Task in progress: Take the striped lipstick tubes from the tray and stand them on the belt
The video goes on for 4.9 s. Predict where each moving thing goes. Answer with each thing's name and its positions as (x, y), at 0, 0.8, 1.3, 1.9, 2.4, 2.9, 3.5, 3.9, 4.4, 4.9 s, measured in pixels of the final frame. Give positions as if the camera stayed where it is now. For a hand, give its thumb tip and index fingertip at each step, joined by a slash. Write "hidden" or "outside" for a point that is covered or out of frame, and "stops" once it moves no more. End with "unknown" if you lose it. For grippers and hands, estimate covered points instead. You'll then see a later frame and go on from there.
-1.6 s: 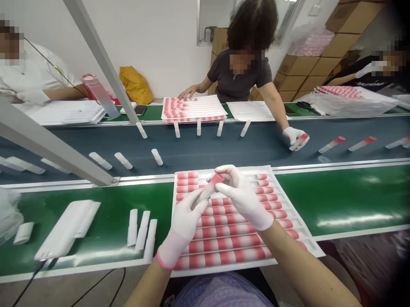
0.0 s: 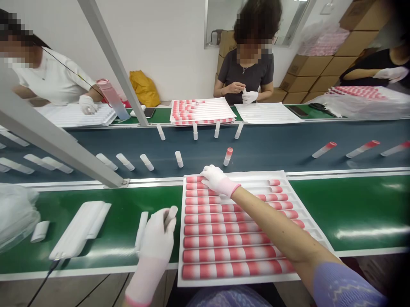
red and white striped lipstick tube: (202, 178) (238, 175) (242, 180) (224, 193) (225, 152) (240, 153) stops
red and white striped lipstick tube: hidden hidden hidden hidden hidden (215, 189) (232, 182) (223, 192) (215, 152) (243, 151)
white lipstick tube: (171, 215) (212, 190) (222, 194) hidden hidden hidden hidden hidden hidden hidden
white lipstick tube: (179, 159) (179, 159) (179, 159) (179, 159) (199, 155) (194, 169) (219, 195) hidden hidden hidden
white lipstick tube: (147, 162) (147, 162) (147, 162) (147, 162) (147, 162) (147, 162) (147, 162) (147, 162) (182, 158) (180, 175)
left hand: (172, 216)/(172, 215) (214, 193)/(212, 190) (219, 195)/(219, 189) (219, 201)/(219, 195) (203, 161)/(196, 152) (195, 173)/(197, 169) (218, 198)/(217, 192) (220, 201)/(216, 189) (187, 161)/(184, 157) (185, 180)/(186, 175)
right hand: (203, 181)/(202, 183) (226, 177)/(222, 169) (228, 181)/(225, 171) (215, 202)/(208, 197) (222, 154)/(226, 146) (216, 192)/(213, 191) (226, 188)/(227, 174) (215, 198)/(211, 194) (213, 159)/(217, 150) (206, 182)/(201, 170)

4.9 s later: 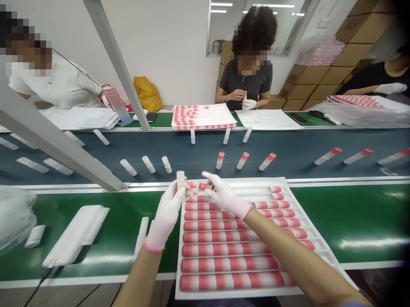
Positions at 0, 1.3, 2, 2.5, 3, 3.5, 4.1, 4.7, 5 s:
red and white striped lipstick tube: (205, 187) (215, 194) (219, 191) (221, 155) (244, 158) stops
red and white striped lipstick tube: hidden hidden hidden hidden (202, 197) (215, 173) (212, 190) stops
white lipstick tube: (167, 165) (167, 165) (167, 165) (167, 165) (181, 170) (204, 189) hidden hidden hidden
left hand: (185, 185)/(187, 180) (213, 203)/(207, 193) (213, 200)/(209, 191) (194, 168)/(179, 155) (187, 173)/(188, 173) (202, 194)/(209, 191) (205, 199)/(209, 190) stops
right hand: (206, 187)/(201, 175) (206, 203)/(205, 191) (207, 198)/(206, 191) (217, 155)/(219, 153) (202, 203)/(208, 206) (217, 176)/(215, 166) (206, 199)/(208, 191) (206, 201)/(203, 185) (204, 200)/(208, 194)

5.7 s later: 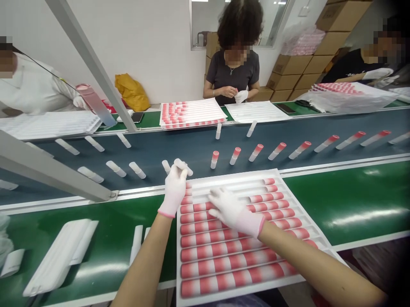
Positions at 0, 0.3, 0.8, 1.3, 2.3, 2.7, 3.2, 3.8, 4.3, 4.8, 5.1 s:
red and white striped lipstick tube: (211, 205) (213, 204) (225, 198) (222, 204) (226, 202) (217, 155) (241, 159) stops
red and white striped lipstick tube: hidden hidden hidden hidden hidden hidden (181, 190) hidden hidden (217, 226) (211, 157)
white lipstick tube: (183, 167) (187, 193) (206, 201) hidden hidden hidden hidden hidden hidden hidden hidden
white lipstick tube: (167, 167) (167, 167) (167, 167) (167, 167) (167, 167) (190, 163) (159, 194) (185, 207) hidden hidden hidden
left hand: (185, 169)/(187, 168) (189, 194)/(194, 184) (205, 203)/(210, 188) (204, 206)/(209, 196) (205, 202)/(200, 187) (194, 166)/(189, 159) (166, 193)/(168, 189) (188, 203)/(196, 202) (205, 208)/(208, 198) (207, 208)/(204, 193) (187, 167)/(174, 156)
right hand: (211, 207)/(209, 204) (213, 200)/(206, 187) (217, 188)/(211, 175) (205, 205)/(202, 194) (203, 195)/(205, 189) (214, 156)/(217, 149) (190, 189)/(175, 187) (200, 183)/(194, 170) (207, 208)/(196, 193) (200, 204)/(200, 200) (208, 157)/(209, 152)

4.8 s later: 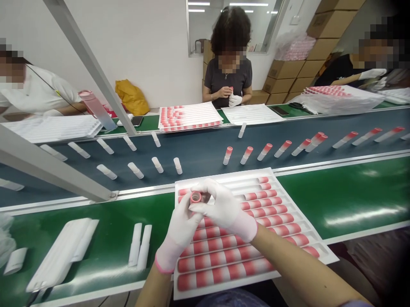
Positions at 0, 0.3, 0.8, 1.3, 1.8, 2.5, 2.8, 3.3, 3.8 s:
red and white striped lipstick tube: (196, 198) (203, 155) (198, 161) stops
red and white striped lipstick tube: hidden hidden (181, 192) (182, 198) (188, 185) (207, 198) (202, 207) (204, 214) (205, 212)
white lipstick tube: (177, 165) (177, 165) (158, 167) (157, 203) (168, 210) hidden hidden hidden hidden
left hand: (202, 204)/(199, 191) (185, 167)/(172, 157) (168, 178)/(170, 172) (169, 198)/(173, 191) (184, 204)/(186, 198) (199, 212)/(197, 204) (200, 218)/(196, 207) (201, 224)/(198, 212) (202, 221)/(199, 209)
right hand: (195, 200)/(195, 196) (204, 157)/(205, 153) (186, 193)/(184, 192) (190, 197)/(184, 199) (191, 184)/(195, 185) (198, 211)/(206, 201) (200, 218)/(196, 204) (199, 225)/(196, 215) (201, 224)/(200, 216)

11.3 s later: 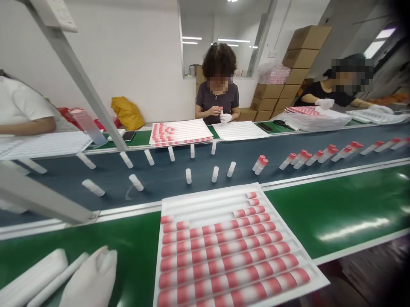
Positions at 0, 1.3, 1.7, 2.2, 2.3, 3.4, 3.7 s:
white lipstick tube: (136, 182) (136, 182) (136, 182) (158, 174) (160, 173) (99, 238) (110, 233)
bunch of white lipstick tubes: (231, 169) (231, 169) (231, 169) (231, 169) (231, 170) (122, 267) (127, 273)
left hand: (112, 258)/(111, 250) (135, 197)/(126, 188) (153, 180)/(132, 172) (163, 180)/(152, 170) (165, 179)/(159, 172) (100, 249)/(96, 242) (103, 247)/(103, 239)

